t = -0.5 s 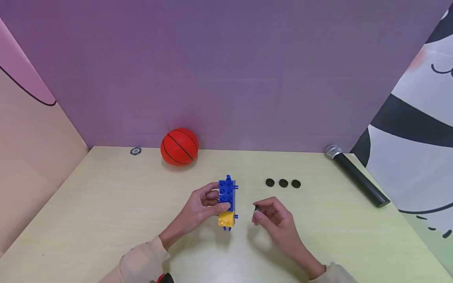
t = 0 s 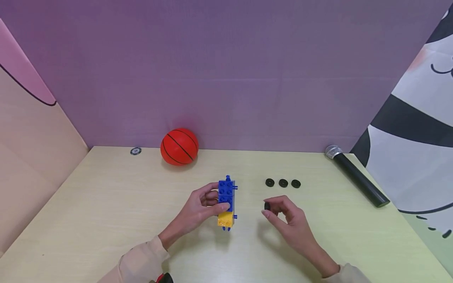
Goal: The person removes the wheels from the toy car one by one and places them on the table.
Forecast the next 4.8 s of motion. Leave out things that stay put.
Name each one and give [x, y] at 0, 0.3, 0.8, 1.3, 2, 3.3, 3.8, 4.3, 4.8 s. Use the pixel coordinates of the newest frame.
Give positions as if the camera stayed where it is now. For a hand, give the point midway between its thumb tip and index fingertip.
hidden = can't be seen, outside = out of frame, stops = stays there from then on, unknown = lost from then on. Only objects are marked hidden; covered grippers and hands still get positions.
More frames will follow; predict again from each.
small black toy wheel: [267, 207] [273, 206] [285, 203] [297, 194] [307, 186] stops
right hand: [272, 205] [278, 205] [287, 202] [299, 193] [310, 186] stops

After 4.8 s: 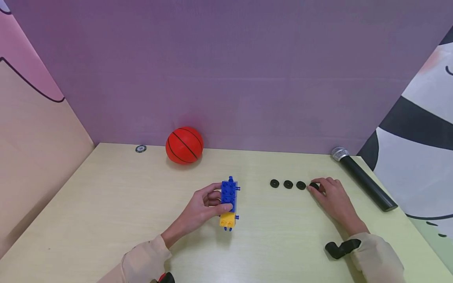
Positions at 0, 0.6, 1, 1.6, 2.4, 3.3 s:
blue and yellow toy block car: [229, 204] [229, 204] [229, 205] [234, 211] [238, 227] [245, 215]
left hand: [239, 192] [239, 194] [239, 194] [245, 198] [252, 216] [241, 214]
right hand: [316, 185] [316, 184] [318, 183] [301, 190] [258, 219] [265, 214]

